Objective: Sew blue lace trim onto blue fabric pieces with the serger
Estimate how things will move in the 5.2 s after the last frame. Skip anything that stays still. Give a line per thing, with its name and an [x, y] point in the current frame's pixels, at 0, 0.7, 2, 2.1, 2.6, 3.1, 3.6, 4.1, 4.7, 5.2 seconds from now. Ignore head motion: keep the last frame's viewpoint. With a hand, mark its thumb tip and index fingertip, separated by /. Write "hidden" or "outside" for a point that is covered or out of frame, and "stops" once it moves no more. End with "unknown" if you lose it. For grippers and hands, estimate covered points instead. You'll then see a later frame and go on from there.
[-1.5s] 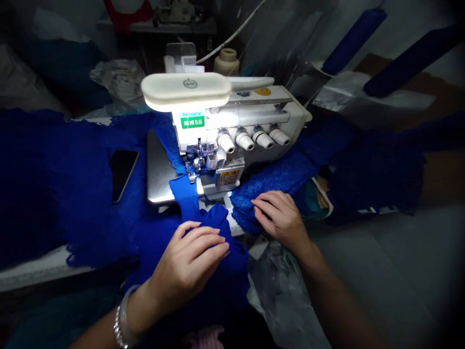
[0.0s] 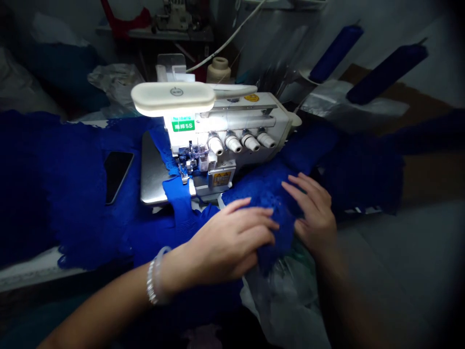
blue fabric piece: [185, 218] [185, 218] [177, 258] [176, 255] [179, 247] [181, 254] [182, 249] [176, 253] [180, 258] [191, 249]
blue lace strip: [275, 221] [186, 266] [177, 215] [177, 212] [179, 215] [183, 218] [181, 209] [188, 217] [157, 217] [169, 215]
left hand: [248, 239]/[275, 244] [168, 243]/[168, 243] [173, 180]/[176, 174] [172, 183]/[173, 177] [170, 191]/[170, 185] [179, 183]/[178, 184] [176, 172]/[175, 174] [171, 227]/[192, 206] [165, 218]/[185, 200] [166, 238]/[186, 211]
right hand: [279, 210]/[280, 190] [190, 306]/[202, 317] [179, 215]/[180, 221] [180, 220]/[183, 226] [186, 229]/[192, 234] [190, 225]/[197, 231] [186, 216]/[192, 221] [186, 244]/[183, 249] [185, 302]/[190, 310] [181, 209]/[177, 208]

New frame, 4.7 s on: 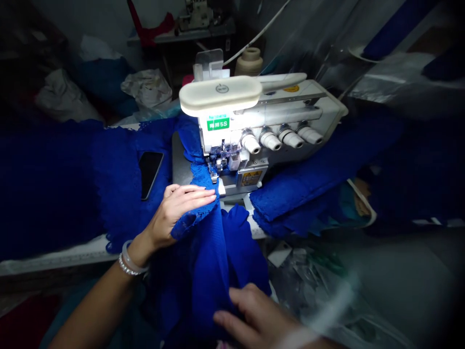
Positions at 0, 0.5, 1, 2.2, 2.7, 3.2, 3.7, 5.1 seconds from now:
blue fabric piece: [211, 257] [223, 249] [222, 223] [220, 236] [181, 212] [185, 191] [213, 238] [211, 222]
blue lace strip: [190, 215] [202, 214] [213, 212] hidden [208, 222] [214, 203] [202, 189] [185, 178]
left hand: [199, 217]/[216, 200] [202, 237]/[218, 211] [215, 261]/[229, 252] unknown
right hand: [217, 302]/[223, 310] [213, 208]/[206, 207] [217, 235]/[210, 208] [219, 223]/[212, 208] [217, 224]/[211, 205] [214, 220]/[205, 208] [217, 229]/[217, 228] [212, 235]/[215, 238]

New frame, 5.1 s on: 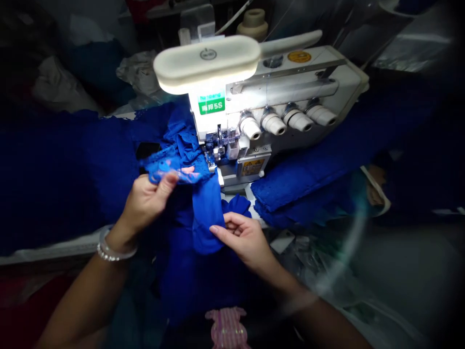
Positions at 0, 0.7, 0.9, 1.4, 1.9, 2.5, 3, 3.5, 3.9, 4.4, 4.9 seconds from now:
blue fabric piece: [207, 215] [186, 193] [185, 193] [180, 191] [173, 165] [208, 222] [178, 158] [176, 165] [177, 167] [177, 165] [178, 148]
blue lace strip: [178, 170] [213, 212] [213, 212] [208, 209] [205, 199] [192, 187] [207, 185] [204, 179] [206, 185] [203, 179] [193, 157]
left hand: [178, 178]/[189, 177] [215, 270]/[227, 269] [215, 274]/[230, 268] [213, 274]/[221, 273] [210, 222]/[221, 199] [191, 193]/[203, 183] [208, 224]/[219, 215] [205, 216]/[215, 208] [209, 219]/[218, 212] [217, 225]/[215, 202] [192, 186]/[210, 180]
right hand: [209, 229]/[212, 231] [226, 266]/[228, 228] [229, 264]/[226, 221] [231, 265]/[210, 261] [227, 250]/[204, 247] [204, 203]/[206, 205] [210, 210]/[206, 198] [212, 209]/[211, 197] [219, 212]/[222, 182] [223, 216]/[210, 209] [221, 192]/[207, 180]

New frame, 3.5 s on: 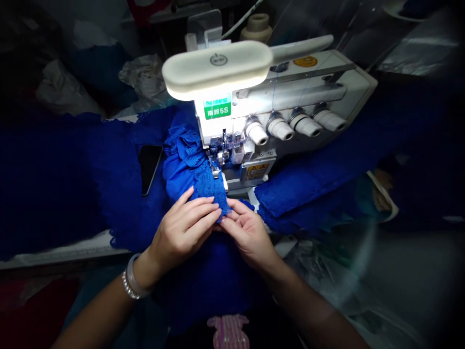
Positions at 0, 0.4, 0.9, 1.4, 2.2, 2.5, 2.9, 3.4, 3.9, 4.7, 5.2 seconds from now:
blue fabric piece: [180, 170] [181, 172] [182, 170] [182, 152] [182, 130] stops
blue lace strip: [209, 184] [211, 190] [207, 183] [198, 161] hidden hidden hidden hidden hidden hidden hidden
blue fabric piece: hidden hidden hidden hidden [191, 253] [189, 257] [190, 247] [216, 241] [204, 232] [209, 241] [204, 197]
left hand: [210, 222]/[220, 214] [214, 224]/[224, 218] [222, 232]/[220, 208] [197, 191]/[215, 185] [180, 213]/[175, 223] [187, 221]/[184, 226] [194, 208]/[193, 197] [226, 184]/[226, 184] [200, 179]/[197, 181] [214, 203]/[221, 181] [183, 221]/[190, 201]
right hand: [218, 216]/[216, 202] [224, 218]/[226, 187] [228, 222]/[215, 215] [226, 198]/[212, 185] [208, 240]/[212, 231] [208, 245]/[211, 232] [206, 263]/[219, 270] [227, 202]/[245, 211] [213, 211]/[213, 185] [214, 211]/[226, 176] [280, 209]/[278, 198]

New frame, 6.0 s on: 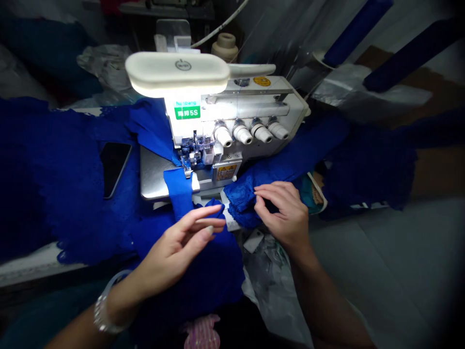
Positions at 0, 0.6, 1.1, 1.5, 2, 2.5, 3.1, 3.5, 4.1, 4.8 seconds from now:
blue fabric piece: [185, 211] [185, 211] [185, 211] [185, 211] [183, 259] [183, 258] [181, 253] [187, 256] [182, 259] [182, 257]
blue lace strip: [248, 194] [146, 197] [179, 228] [170, 232] [179, 209] [181, 208] [179, 210] [193, 213] [180, 215] [180, 214]
left hand: [212, 229]/[221, 208] [152, 185]/[152, 171] [172, 220]/[168, 187] [171, 212]/[166, 191] [176, 178]/[181, 165] [178, 178]/[181, 167] [175, 187]/[174, 180] [189, 188]/[187, 190] [179, 181]/[178, 184] [180, 181]/[178, 185]
right hand: [262, 197]/[255, 197] [207, 317]/[209, 322] [189, 255]/[194, 235] [176, 239]/[183, 244] [185, 202]/[187, 204] [190, 199]/[191, 200] [191, 220]/[197, 225] [198, 219]/[205, 225] [189, 215]/[190, 187] [193, 214]/[188, 181]

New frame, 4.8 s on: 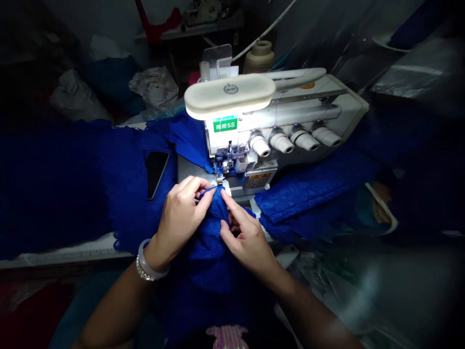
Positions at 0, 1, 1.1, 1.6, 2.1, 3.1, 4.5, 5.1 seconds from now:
blue fabric piece: [214, 264] [213, 265] [214, 263] [212, 261] [213, 264] [198, 278] [224, 278] [224, 274]
blue lace strip: [212, 221] [212, 224] [212, 223] [209, 222] [212, 216] [213, 222] [206, 235] [192, 225]
left hand: [212, 189]/[211, 193] [213, 187]/[211, 191] [212, 185]/[211, 188] [211, 175]/[208, 178] [200, 222]/[203, 214] [201, 237]/[205, 243] [195, 262]/[204, 255] [175, 248]/[184, 244]
right hand: [224, 222]/[220, 188] [226, 217]/[225, 183] [225, 215]/[228, 182] [224, 211]/[216, 192] [222, 233]/[214, 221] [218, 242]/[218, 232] [242, 297]/[230, 286] [251, 289]/[242, 274]

